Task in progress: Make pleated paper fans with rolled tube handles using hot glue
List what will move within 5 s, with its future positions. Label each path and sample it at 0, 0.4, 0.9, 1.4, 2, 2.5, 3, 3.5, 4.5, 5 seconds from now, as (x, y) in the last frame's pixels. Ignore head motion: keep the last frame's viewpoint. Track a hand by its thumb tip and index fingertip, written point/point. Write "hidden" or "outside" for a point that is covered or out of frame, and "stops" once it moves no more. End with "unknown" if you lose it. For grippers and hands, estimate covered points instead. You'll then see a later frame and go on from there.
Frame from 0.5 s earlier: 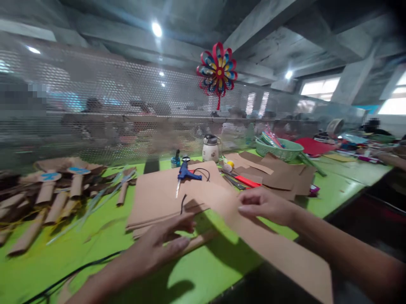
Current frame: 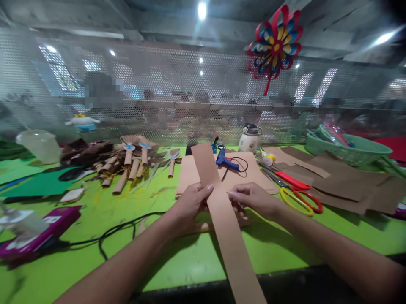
tan paper strip: (224, 220) (226, 224) (235, 229) (236, 235) (230, 236) (226, 241) (219, 238) (218, 242) (216, 239) (215, 241)
left hand: (221, 187)/(224, 194) (228, 196)/(231, 201) (219, 191)/(225, 194) (231, 196)/(234, 196) (231, 198)/(228, 192) (229, 201)/(225, 187) (228, 198)/(223, 183) (234, 204)/(222, 183) (231, 199)/(229, 207) (231, 199)/(229, 204)
right hand: (229, 195)/(232, 206) (223, 193)/(221, 189) (229, 188)/(227, 188) (237, 182)/(229, 185) (236, 191)/(231, 191) (229, 211)/(224, 203) (239, 198)/(228, 192) (225, 191)/(222, 189) (235, 179)/(227, 181) (232, 181)/(228, 189)

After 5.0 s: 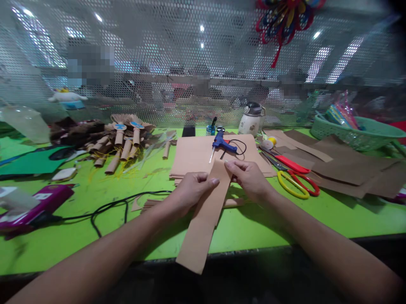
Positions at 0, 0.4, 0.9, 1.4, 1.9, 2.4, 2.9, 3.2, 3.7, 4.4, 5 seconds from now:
tan paper strip: (204, 220) (207, 217) (207, 208) (207, 208) (205, 210) (203, 210) (212, 209) (210, 204) (201, 215) (209, 199) (201, 204)
left hand: (224, 181)/(222, 185) (225, 181)/(222, 184) (223, 178)/(226, 190) (220, 177)/(226, 186) (220, 174)/(227, 185) (222, 176)/(225, 192) (225, 184)/(226, 191) (225, 185)/(227, 193) (228, 196)/(230, 196) (227, 185)/(229, 193) (220, 175)/(225, 190)
right hand: (225, 162)/(221, 170) (225, 163)/(223, 170) (231, 158)/(225, 157) (227, 163)/(224, 155) (236, 154)/(224, 156) (233, 158)/(223, 157) (220, 178)/(215, 166) (227, 168)/(220, 157) (221, 177)/(218, 174) (228, 169)/(229, 160) (225, 174)/(222, 160)

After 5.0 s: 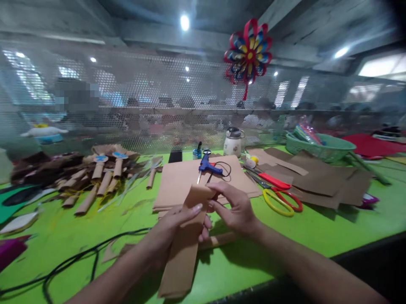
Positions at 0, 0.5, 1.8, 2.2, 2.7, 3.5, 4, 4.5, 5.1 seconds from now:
tan paper strip: (187, 241) (191, 237) (179, 239) (182, 240) (189, 245) (193, 244) (184, 236) (181, 233) (175, 219)
red and yellow scissors: (272, 193) (272, 193) hidden (258, 202) (248, 203) (253, 206) (282, 196) (290, 200) (290, 200)
short tan paper piece: hidden hidden hidden hidden hidden hidden hidden (202, 203) (232, 180)
left hand: (206, 204)/(213, 220) (209, 204)/(213, 229) (192, 193)/(204, 207) (195, 196)/(206, 208) (205, 203)/(216, 220) (208, 207)/(217, 225) (198, 198)/(207, 208) (201, 201)/(203, 203) (183, 189)/(189, 192)
right hand: (211, 202)/(207, 188) (222, 181)/(217, 181) unknown

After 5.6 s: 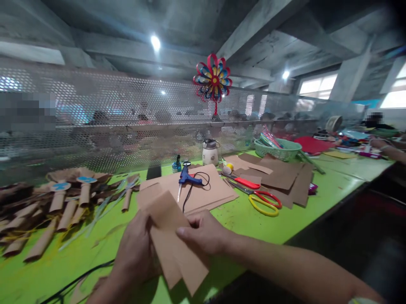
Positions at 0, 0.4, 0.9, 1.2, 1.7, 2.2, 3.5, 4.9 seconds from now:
tan paper strip: (179, 241) (219, 201) (250, 172) (218, 244) (197, 228) (189, 274) outside (200, 270)
pleated paper fan with tube handle: (179, 260) (179, 260) (179, 260) (179, 260) (179, 260) (179, 260) (175, 251) (174, 253)
short tan paper piece: (166, 245) (206, 215) (239, 191) (252, 180) stops
left hand: (169, 210)/(168, 218) (174, 212)/(174, 216) (181, 242)/(180, 242) (177, 241)/(185, 223) (206, 235)/(205, 244) (185, 230)/(185, 232) (166, 256)/(164, 265) (179, 256)/(179, 254)

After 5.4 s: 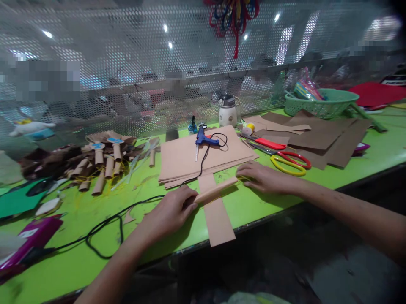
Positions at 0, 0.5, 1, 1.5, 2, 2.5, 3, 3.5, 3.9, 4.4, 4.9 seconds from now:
tan paper strip: (216, 211) (216, 211) (216, 211) (216, 211) (216, 211) (218, 211) (217, 208) (212, 195) (210, 191) stops
pleated paper fan with tube handle: (195, 200) (197, 199) (202, 204) (201, 205) (201, 207) (202, 206) (203, 204) (204, 204) (205, 204) (203, 205) (199, 208)
left hand: (199, 202)/(198, 203) (200, 200)/(199, 204) (204, 204)/(205, 206) (204, 207)/(206, 203) (205, 207)/(207, 202) (206, 206)/(209, 201) (205, 207)/(211, 198) (204, 207)/(209, 198) (205, 206)/(210, 197) (205, 208)/(209, 199) (206, 207)/(210, 201)
right hand: (243, 180)/(237, 177) (251, 179)/(249, 184) (258, 181)/(260, 188) (258, 184)/(261, 188) (230, 213)/(229, 212) (211, 176)/(217, 178) (206, 173)/(208, 175) (206, 166)/(207, 170) (207, 162)/(207, 166) (214, 173)/(212, 173) (228, 214)/(226, 216)

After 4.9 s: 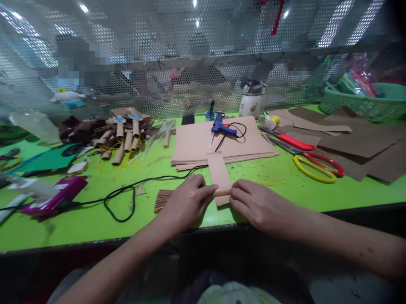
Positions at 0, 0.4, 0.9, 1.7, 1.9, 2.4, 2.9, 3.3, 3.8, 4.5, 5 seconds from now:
pleated paper fan with tube handle: (208, 194) (208, 194) (208, 194) (207, 193) (207, 193) (208, 193) (209, 192) (209, 189) (207, 189) (209, 185) (208, 182)
left hand: (214, 195)/(219, 190) (213, 195)/(218, 190) (214, 195)/(218, 190) (211, 195)/(211, 186) (213, 195)/(218, 186) (219, 193)/(217, 191) (221, 192)/(216, 194) (223, 190)/(216, 191) (220, 188)/(217, 187) (220, 183)/(218, 188) (214, 185)/(214, 184)
right hand: (236, 206)/(233, 208) (234, 203)/(230, 205) (235, 209)/(228, 206) (226, 183)/(228, 187) (225, 184)/(228, 188) (226, 183)/(227, 187) (228, 190)/(226, 192) (224, 189)/(229, 191) (227, 188)/(230, 190) (229, 180)/(230, 188) (231, 182)/(229, 184)

